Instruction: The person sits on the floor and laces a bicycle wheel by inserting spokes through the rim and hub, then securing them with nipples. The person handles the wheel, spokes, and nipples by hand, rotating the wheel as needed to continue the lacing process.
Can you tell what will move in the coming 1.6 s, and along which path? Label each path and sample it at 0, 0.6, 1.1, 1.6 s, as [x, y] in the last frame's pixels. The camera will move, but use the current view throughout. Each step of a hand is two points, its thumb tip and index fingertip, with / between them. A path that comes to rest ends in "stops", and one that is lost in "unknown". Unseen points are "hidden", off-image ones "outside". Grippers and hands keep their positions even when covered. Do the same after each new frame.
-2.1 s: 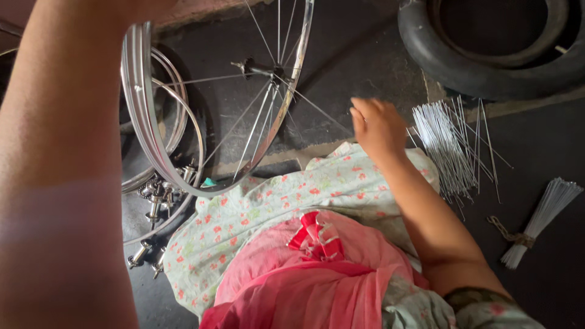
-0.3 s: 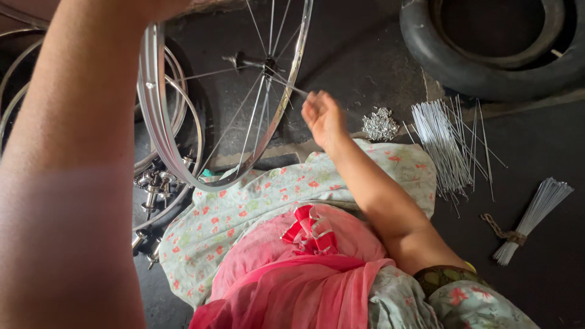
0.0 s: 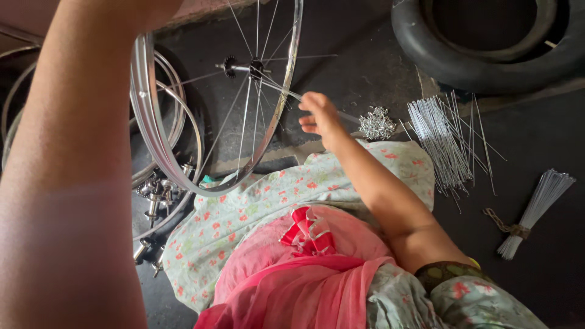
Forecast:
right hand: [306, 100]/[307, 98] [293, 129]/[286, 126] [307, 128]/[300, 126] [310, 126]/[304, 124]

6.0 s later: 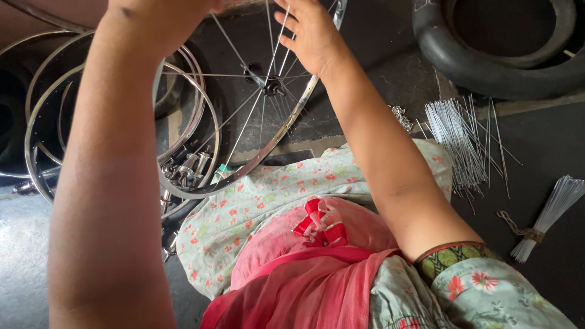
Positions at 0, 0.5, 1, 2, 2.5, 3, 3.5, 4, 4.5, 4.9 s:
right hand: [294, 2]/outside [298, 68]/[303, 64] [298, 59]/[300, 61] [278, 35]/outside [288, 36]/outside [311, 61]/[313, 58] [294, 65]/[295, 73] [290, 56]/[296, 58] [288, 49]/[294, 49] [278, 44]/[281, 36]

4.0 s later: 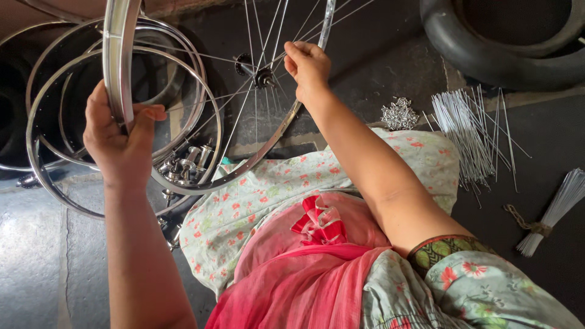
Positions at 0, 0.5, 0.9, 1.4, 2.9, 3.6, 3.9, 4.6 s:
left hand: [144, 115]/[116, 81] [151, 117]/[123, 87] [156, 124]/[129, 95] [159, 128]/[133, 100] [159, 134]/[132, 107] [162, 133]/[135, 106] [158, 134]/[130, 105] [160, 134]/[130, 107]
right hand: [288, 45]/[295, 47] [286, 38]/[292, 38] [275, 32]/[278, 23] [269, 36]/[275, 11] [289, 65]/[293, 65] [272, 41]/[275, 16] [272, 42]/[274, 17] [276, 43]/[287, 18]

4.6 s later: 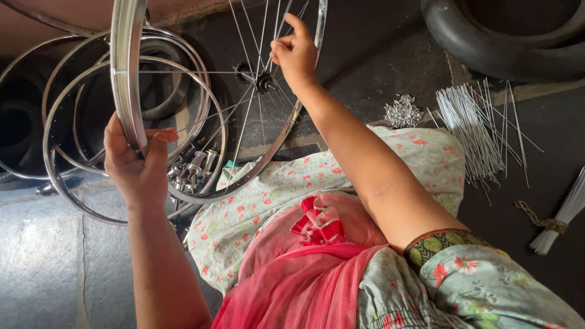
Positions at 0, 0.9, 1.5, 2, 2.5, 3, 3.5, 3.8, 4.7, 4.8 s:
partly laced bicycle wheel: [254, 79] [256, 79] [258, 80] [254, 73] [251, 47] [254, 50] [251, 58] [252, 56] [246, 58] [250, 60]
left hand: [159, 136]/[129, 110] [160, 138]/[131, 112] [159, 135]/[130, 107] [159, 127]/[131, 101] [201, 109]/[166, 90] [222, 139]/[189, 122] [204, 113]/[164, 86] [200, 108]/[164, 74] [201, 118]/[168, 85] [201, 119]/[167, 86]
right hand: [275, 43]/[285, 17] [273, 43]/[288, 3] [273, 42]/outside [294, 66]/[305, 43] [293, 66]/[291, 50] [289, 78]/[284, 64] [290, 79]/[283, 67] [282, 72]/[274, 60] [248, 55]/[231, 21] [251, 51]/[236, 11]

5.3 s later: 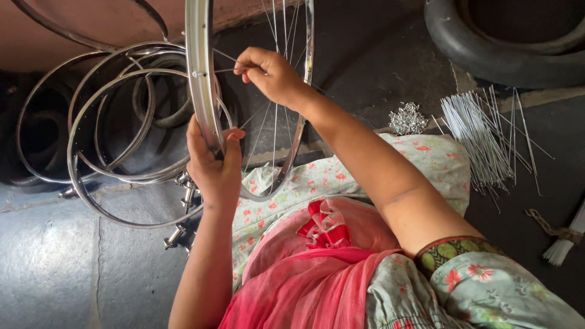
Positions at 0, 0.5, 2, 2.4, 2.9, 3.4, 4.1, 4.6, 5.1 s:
partly laced bicycle wheel: [261, 78] [260, 75] [248, 76] [239, 72] [223, 62] [259, 83] [277, 78] [270, 83] [262, 81]
small metal spoke nipple: hidden hidden hidden hidden [371, 101] hidden hidden [371, 135] [307, 93]
left hand: [229, 137]/[200, 111] [230, 122]/[187, 89] [192, 141]/[166, 91] [182, 146]/[156, 86] [208, 88]/[176, 33] [321, 109]/[277, 63] [309, 102]/[316, 99] [311, 95]/[317, 90] [312, 98]/[316, 91]
right hand: [246, 72]/[235, 67] [250, 54]/[247, 53] [397, 113]/[393, 112] [407, 108]/[407, 110] [376, 100]/[374, 100] [323, 197]/[319, 193] [337, 204]/[331, 199] [375, 142]/[371, 136] [316, 94]/[307, 85]

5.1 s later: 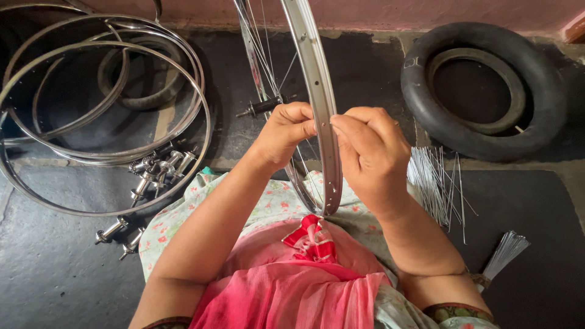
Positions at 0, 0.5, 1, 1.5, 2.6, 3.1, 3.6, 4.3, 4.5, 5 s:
partly laced bicycle wheel: [285, 101] [286, 101] [285, 101] [284, 101] [285, 101] [285, 102] [282, 102] [293, 99] [299, 99] [301, 97]
small metal spoke nipple: [331, 122] [320, 118] [325, 117] [323, 119] [326, 131] [330, 133] [327, 129] [331, 126] [343, 130] [343, 138]
left hand: [319, 126]/[323, 122] [317, 126]/[321, 119] [320, 126]/[323, 120] [318, 126]/[321, 119] [320, 135]/[318, 134] [324, 136]/[324, 134] [324, 135]/[328, 131] [324, 134]/[329, 127] [332, 136]/[340, 134] [334, 137]/[340, 133]
right hand: [337, 125]/[336, 116] [329, 125]/[325, 115] [328, 127]/[323, 116] [330, 135]/[322, 119] [328, 134]/[326, 128] [335, 136]/[334, 130] [334, 143]/[329, 131] [332, 135]/[335, 126] [349, 143]/[348, 129] [345, 141]/[348, 132]

